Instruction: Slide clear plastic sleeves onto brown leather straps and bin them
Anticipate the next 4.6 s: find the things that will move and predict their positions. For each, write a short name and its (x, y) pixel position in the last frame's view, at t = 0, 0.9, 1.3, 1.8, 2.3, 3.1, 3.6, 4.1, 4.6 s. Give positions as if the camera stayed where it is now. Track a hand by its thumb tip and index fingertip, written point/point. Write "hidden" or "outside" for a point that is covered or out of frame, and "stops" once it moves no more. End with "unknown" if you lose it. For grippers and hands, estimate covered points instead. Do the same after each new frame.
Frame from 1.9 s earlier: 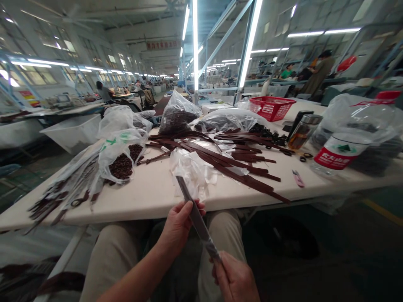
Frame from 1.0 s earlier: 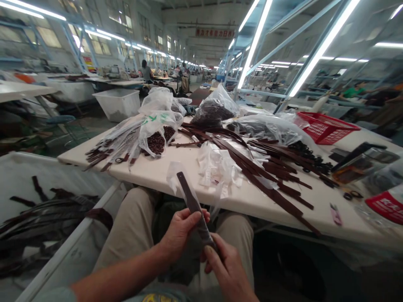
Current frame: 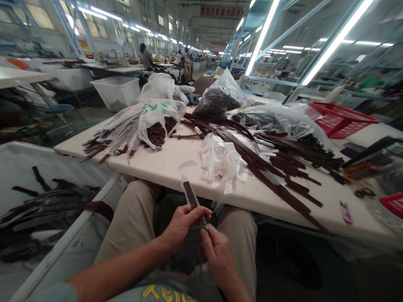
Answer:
brown leather strap: (198, 216) (202, 216) (203, 214) (202, 213) (203, 212) (206, 227) (212, 231) (221, 239) (224, 244)
clear plastic sleeve: (198, 216) (202, 217) (203, 215) (202, 212) (203, 208) (204, 221) (212, 233) (226, 250) (229, 255)
left hand: (205, 210)/(208, 215) (203, 200)/(205, 205) (202, 196)/(204, 199) (204, 195)/(206, 199) (197, 188)/(198, 187) (199, 193)/(201, 197) (200, 194)/(202, 198) (204, 200)/(211, 207) (212, 214)/(208, 218)
right hand: (201, 230)/(198, 242) (202, 228)/(202, 242) (204, 226)/(205, 240) (204, 224)/(204, 239) (203, 223)/(204, 237) (208, 241)/(208, 251) (219, 259)/(221, 279) (217, 227)/(214, 242) (220, 236)/(221, 252)

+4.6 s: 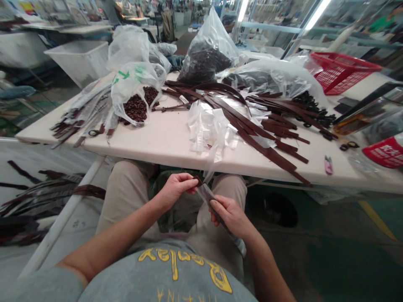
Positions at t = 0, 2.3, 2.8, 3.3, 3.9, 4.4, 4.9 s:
brown leather strap: (213, 206) hidden hidden (217, 199) (217, 199) (211, 197) (213, 198)
clear plastic sleeve: (218, 214) hidden hidden hidden hidden (244, 222) (246, 223)
small brown leather loop: hidden hidden hidden hidden (159, 130) (199, 182) (202, 183)
left hand: (200, 181)/(197, 186) (174, 147)/(174, 148) (137, 121)/(138, 120) (132, 120)/(133, 120) (156, 130)/(157, 128) (198, 179)/(198, 175) (201, 184)/(199, 179)

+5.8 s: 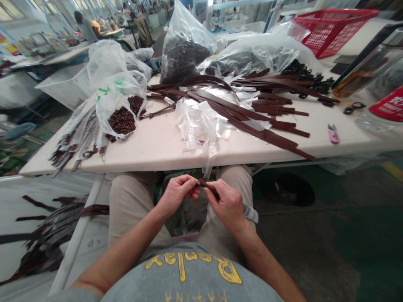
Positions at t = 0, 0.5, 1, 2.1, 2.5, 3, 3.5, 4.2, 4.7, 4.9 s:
brown leather strap: (215, 193) (215, 193) (216, 193) (215, 194) (214, 196) (215, 192) (212, 195) (204, 195) (203, 193) (206, 195)
clear plastic sleeve: (250, 213) (250, 217) (251, 218) (251, 216) (249, 214) (250, 216) (231, 207) (208, 197) (204, 194) (207, 196)
left hand: (197, 180)/(198, 186) (199, 176)/(201, 180) (201, 186)/(203, 184) (201, 178)/(203, 182) (200, 180)/(203, 187) (208, 188)/(211, 185) (201, 186)/(204, 186) (204, 195)/(207, 190) (199, 187)/(202, 187) (200, 186)/(201, 186)
right hand: (207, 188)/(206, 188) (207, 188)/(206, 189) (207, 189)/(207, 192) (208, 190)/(207, 192) (205, 192)/(204, 195) (206, 188)/(208, 193) (204, 193)/(203, 192) (207, 197)/(213, 207) (206, 197)/(206, 199) (199, 201)/(199, 187)

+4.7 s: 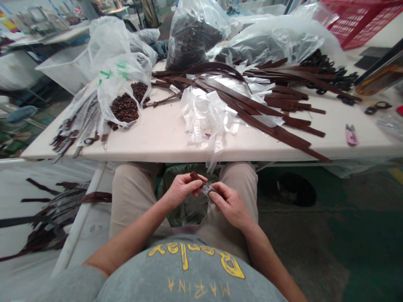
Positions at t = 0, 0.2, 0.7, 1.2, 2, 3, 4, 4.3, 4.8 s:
clear plastic sleeve: (208, 190) (211, 192) (207, 192) (208, 195) (209, 189) (208, 189) (213, 193) (212, 195) (213, 197)
left hand: (203, 183)/(206, 182) (205, 181)/(206, 181) (200, 176)/(205, 182) (186, 161)/(191, 167) (204, 181)/(211, 183) (204, 182)/(207, 182) (202, 185)/(203, 179) (206, 188)/(205, 182) (206, 190)/(206, 185)
right hand: (210, 193)/(209, 194) (203, 196)/(203, 182) (209, 187)/(211, 199) (223, 196)/(220, 203) (206, 190)/(206, 198) (209, 195)/(210, 206) (205, 194)/(205, 185) (202, 194)/(203, 187) (207, 196)/(205, 198)

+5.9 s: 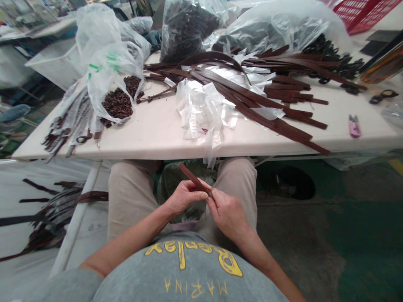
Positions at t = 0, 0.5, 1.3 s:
brown leather strap: (204, 188) (199, 184) (194, 187)
clear plastic sleeve: (212, 196) (212, 195) (202, 193)
left hand: (208, 196)/(209, 190) (191, 174)/(196, 173) (184, 173)/(187, 174)
right hand: (208, 195)/(209, 203) (218, 207)/(214, 197) (219, 209)/(215, 200)

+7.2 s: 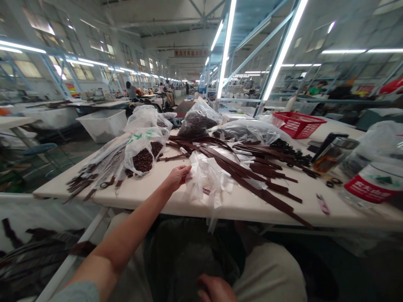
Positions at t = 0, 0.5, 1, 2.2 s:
clear plastic sleeve: (195, 176) (177, 208) (204, 231) (210, 236)
left hand: (194, 166)/(188, 171) (187, 181)/(187, 173) (180, 176)/(180, 169) (189, 172)/(185, 159)
right hand: (203, 294)/(196, 284) (199, 222)/(202, 208) (198, 214)/(195, 219) (209, 221)/(206, 227)

